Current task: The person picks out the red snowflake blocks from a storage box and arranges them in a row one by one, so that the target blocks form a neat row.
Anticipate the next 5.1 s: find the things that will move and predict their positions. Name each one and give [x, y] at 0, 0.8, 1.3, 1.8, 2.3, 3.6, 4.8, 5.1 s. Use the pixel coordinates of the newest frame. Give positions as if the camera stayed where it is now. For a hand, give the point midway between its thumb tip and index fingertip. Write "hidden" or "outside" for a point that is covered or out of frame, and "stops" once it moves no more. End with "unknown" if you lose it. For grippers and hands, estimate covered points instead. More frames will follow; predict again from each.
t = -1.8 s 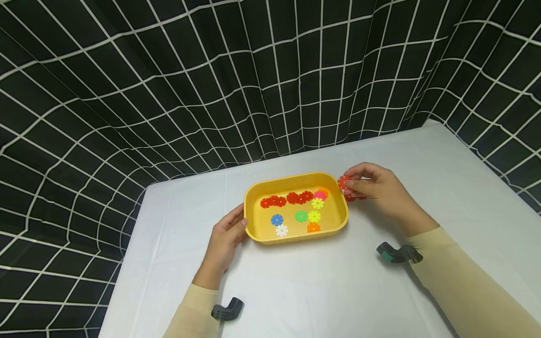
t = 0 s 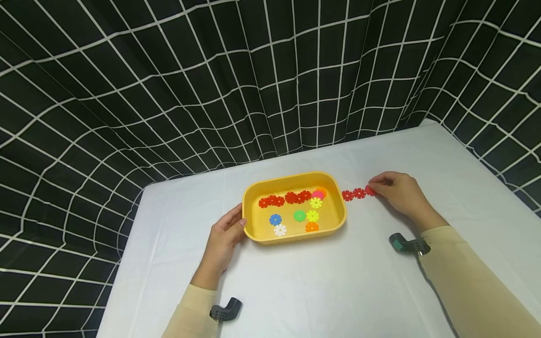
right hand: [375, 184] [378, 181] [377, 173] [373, 163] [361, 162] [301, 170] [288, 195] [293, 200]

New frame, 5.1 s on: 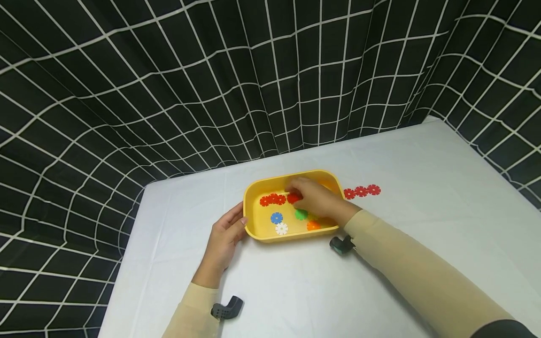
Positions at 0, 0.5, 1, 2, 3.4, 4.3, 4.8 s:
red snowflake block: [293, 198] [294, 198] [296, 198] [291, 189] [343, 177] [381, 177] [386, 184]
right hand: [294, 199] [296, 200] [296, 194] [296, 187] [349, 173] [387, 172] [393, 178]

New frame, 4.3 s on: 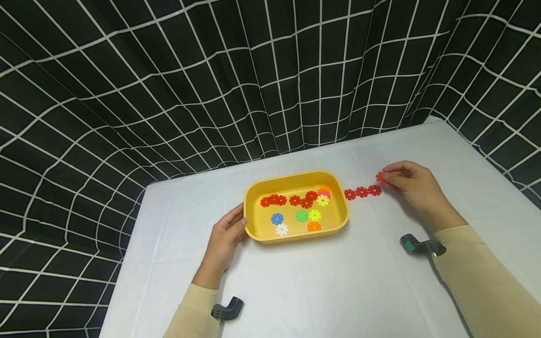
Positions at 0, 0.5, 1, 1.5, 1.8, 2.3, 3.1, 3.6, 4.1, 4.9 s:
red snowflake block: [382, 177] [387, 185] [387, 187] stops
right hand: [388, 173] [394, 179] [394, 182] [393, 182] [394, 179] [393, 179] [393, 177] [390, 165] [373, 161] [322, 173]

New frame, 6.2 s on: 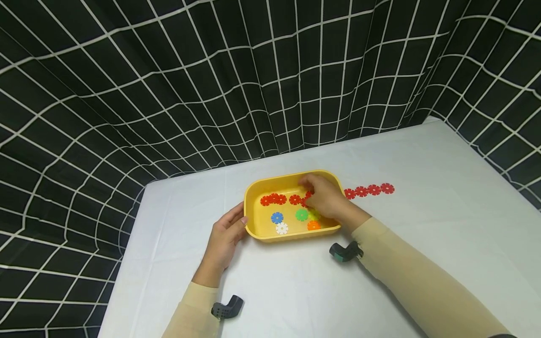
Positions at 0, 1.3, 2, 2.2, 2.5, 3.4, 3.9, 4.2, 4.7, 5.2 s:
red snowflake block: [309, 194] [300, 193] [296, 190] [296, 189] [301, 187] [346, 177] [373, 175] [393, 174] [403, 181] [402, 185]
right hand: [307, 192] [304, 191] [302, 187] [302, 186] [306, 184] [352, 173] [380, 170] [399, 169] [410, 174] [408, 180]

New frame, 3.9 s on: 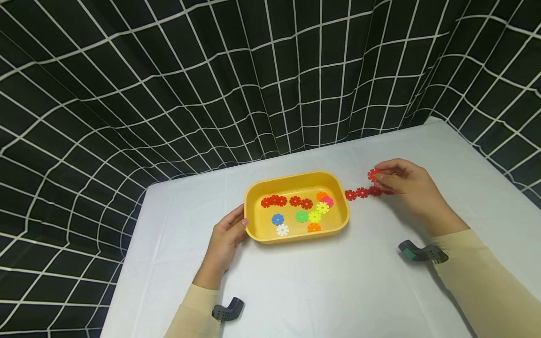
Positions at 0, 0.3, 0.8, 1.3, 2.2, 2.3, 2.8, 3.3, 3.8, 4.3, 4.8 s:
red snowflake block: [374, 176] [394, 175] [404, 181] [403, 186] stops
right hand: [380, 171] [400, 170] [411, 175] [410, 181] [409, 182] [409, 182] [409, 180] [411, 177] [409, 174] [402, 165] [387, 162]

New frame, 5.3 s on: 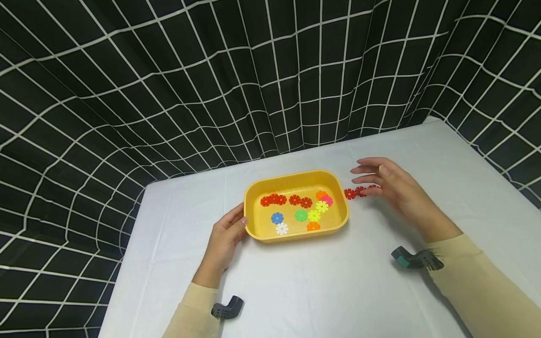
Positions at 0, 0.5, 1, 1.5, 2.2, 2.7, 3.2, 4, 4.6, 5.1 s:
red snowflake block: [306, 203] [306, 203] [306, 203] [306, 203] [306, 203] [305, 202] [302, 201] [296, 195] [298, 183] [319, 178]
right hand: [369, 166] [341, 174] [310, 172] [299, 178] [303, 194] [308, 199] [305, 199] [300, 194] [305, 181] [325, 175]

